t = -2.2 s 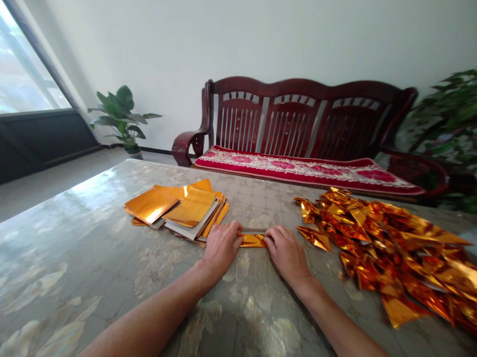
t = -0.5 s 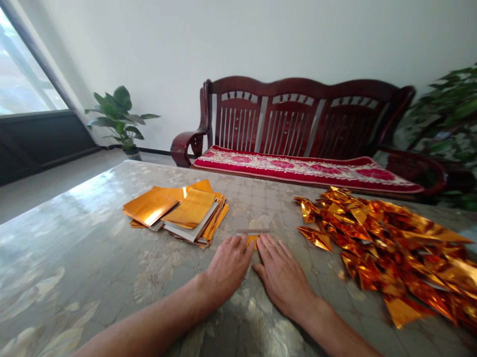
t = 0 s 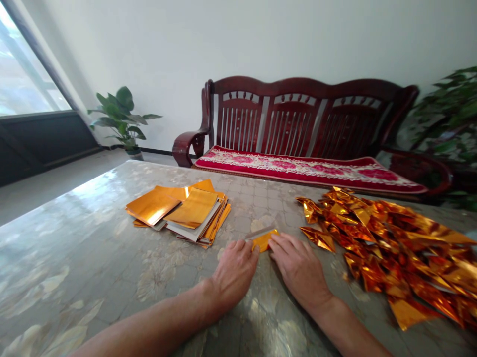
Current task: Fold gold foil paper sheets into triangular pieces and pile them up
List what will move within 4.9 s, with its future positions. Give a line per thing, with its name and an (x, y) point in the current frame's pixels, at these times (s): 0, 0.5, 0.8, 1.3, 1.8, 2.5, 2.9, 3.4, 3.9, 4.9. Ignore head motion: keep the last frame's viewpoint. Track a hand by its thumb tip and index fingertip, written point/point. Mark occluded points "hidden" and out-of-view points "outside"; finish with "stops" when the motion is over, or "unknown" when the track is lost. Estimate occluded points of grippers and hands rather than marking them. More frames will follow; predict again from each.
left hand: (253, 260)/(257, 255) (249, 251)/(256, 251) (254, 247)/(251, 251) (240, 238)/(252, 241) (246, 239)/(254, 242) (246, 235)/(253, 234) (248, 236)/(253, 236) (244, 237)/(251, 241) (247, 237)/(251, 242) (249, 235)/(247, 242)
right hand: (274, 252)/(268, 243) (266, 248)/(267, 256) (267, 247)/(267, 253) (262, 243)/(262, 246) (263, 241)/(263, 246) (263, 239)/(263, 243) stops

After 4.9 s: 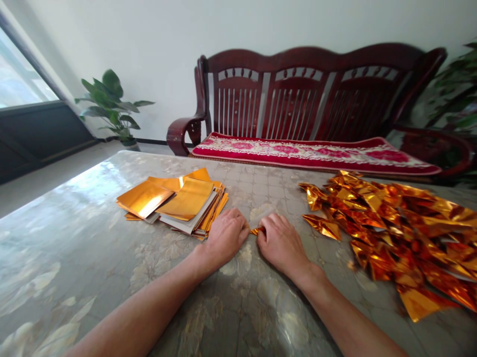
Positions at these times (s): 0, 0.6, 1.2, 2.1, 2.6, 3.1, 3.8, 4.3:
gold foil paper sheet: (255, 231) (260, 230) (259, 227) (259, 228) (259, 228) (257, 227) (259, 224) (264, 225)
left hand: (247, 226)/(245, 233) (248, 227)/(245, 231) (247, 227)/(244, 231) (248, 227)/(243, 230) (248, 227)/(243, 229) (246, 226)/(242, 230) (249, 242)/(256, 236) (249, 244)/(252, 242)
right hand: (264, 229)/(263, 232) (265, 233)/(264, 235) (265, 227)/(268, 236) (269, 227)/(273, 236) (266, 226)/(273, 235) (265, 227)/(271, 230) (266, 226)/(271, 230) (278, 223)/(280, 229)

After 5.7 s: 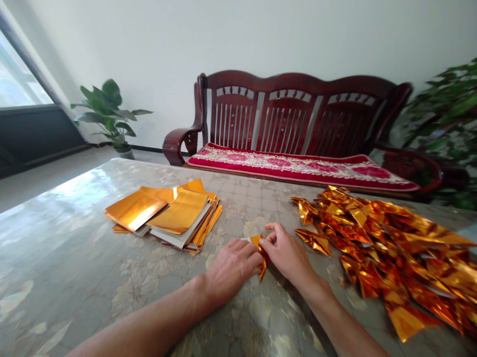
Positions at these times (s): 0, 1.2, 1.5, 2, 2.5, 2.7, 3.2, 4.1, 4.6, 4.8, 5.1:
gold foil paper sheet: (258, 250) (260, 259) (260, 262) (259, 263) (259, 264) (259, 265) (258, 265) (258, 266) (257, 264) (257, 265) (259, 260)
left hand: (264, 269)/(259, 266) (257, 276)/(253, 260) (256, 277)/(253, 259) (256, 276)/(254, 257) (255, 277)/(254, 258) (255, 277)/(254, 257) (255, 275)/(253, 258) (255, 276)/(251, 260) (256, 268)/(253, 250) stops
right hand: (266, 239)/(265, 230) (262, 246)/(259, 248) (261, 247)/(257, 248) (261, 249)/(254, 251) (262, 249)/(253, 249) (261, 249)/(255, 252) (259, 250)/(254, 253) (257, 252)/(254, 252) (258, 251)/(257, 255) (260, 251)/(257, 255) (268, 253)/(258, 247)

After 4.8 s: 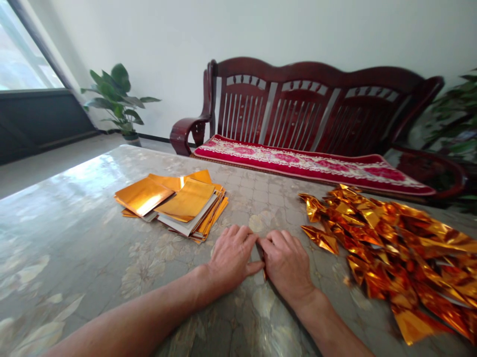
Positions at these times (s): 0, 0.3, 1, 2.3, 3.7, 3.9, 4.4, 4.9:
gold foil paper sheet: (262, 258) (263, 253) (267, 258) (266, 260) (260, 244) (260, 244) (260, 244) (261, 248)
left hand: (261, 262)/(258, 242) (262, 261)/(259, 242) (261, 261)/(257, 244) (261, 259)/(256, 243) (262, 280)/(267, 259) (265, 283)/(268, 257) (266, 283)/(271, 255) (257, 258)/(262, 260)
right hand: (265, 245)/(262, 248) (273, 247)/(263, 240) (275, 249)/(268, 248) (273, 252)/(261, 252) (275, 251)/(264, 257) (275, 250)/(261, 252) (280, 247)/(272, 254) (269, 244)/(268, 235)

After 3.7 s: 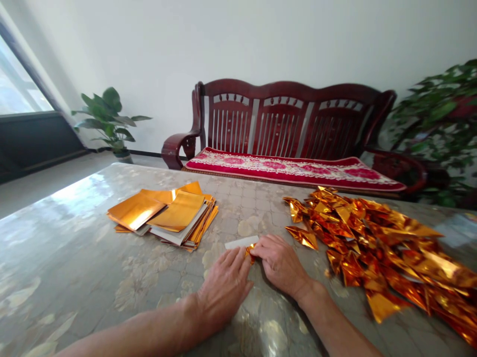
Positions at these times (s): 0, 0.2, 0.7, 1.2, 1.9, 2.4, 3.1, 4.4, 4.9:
gold foil paper sheet: (248, 247) (248, 247) (248, 247) (249, 250) (248, 251) (249, 256) (248, 255) (249, 257) (253, 243)
left hand: (251, 280)/(255, 260) (254, 283)/(256, 258) (255, 283)/(258, 256) (245, 260)/(251, 262) (241, 251)/(239, 238) (240, 248)/(235, 253) (239, 255)/(234, 260) (243, 253)/(238, 254) (248, 243)/(247, 250)
right hand: (261, 252)/(252, 258) (262, 251)/(249, 254) (266, 248)/(259, 255) (257, 247)/(256, 238) (258, 247)/(260, 244) (259, 246)/(260, 251) (265, 250)/(259, 255) (260, 251)/(263, 252) (261, 242)/(259, 243)

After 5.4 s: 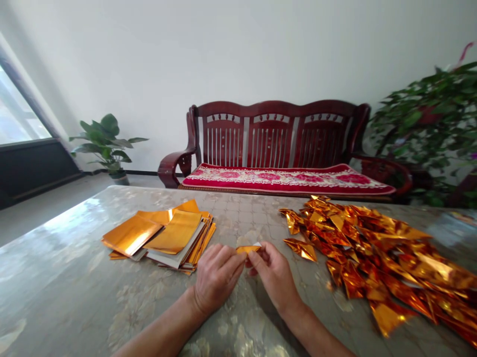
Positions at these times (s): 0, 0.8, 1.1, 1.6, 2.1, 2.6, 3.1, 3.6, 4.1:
gold foil paper sheet: (248, 251) (247, 276) (249, 271) (251, 274) (253, 281) (252, 282) stops
left hand: (241, 258)/(245, 260) (247, 258)/(245, 256) (249, 256)/(241, 258) (245, 248)/(242, 257) (247, 259)/(240, 263) (246, 259)/(239, 265) (240, 256)/(239, 263) (243, 254)/(240, 259) (246, 258)/(240, 263)
right hand: (249, 251)/(250, 253) (250, 259)/(250, 269) (251, 253)/(247, 254) (250, 258)/(248, 266) (248, 264)/(248, 271) (247, 263)/(247, 271) (246, 261)/(244, 267) (247, 259)/(245, 266) (248, 259)/(243, 264)

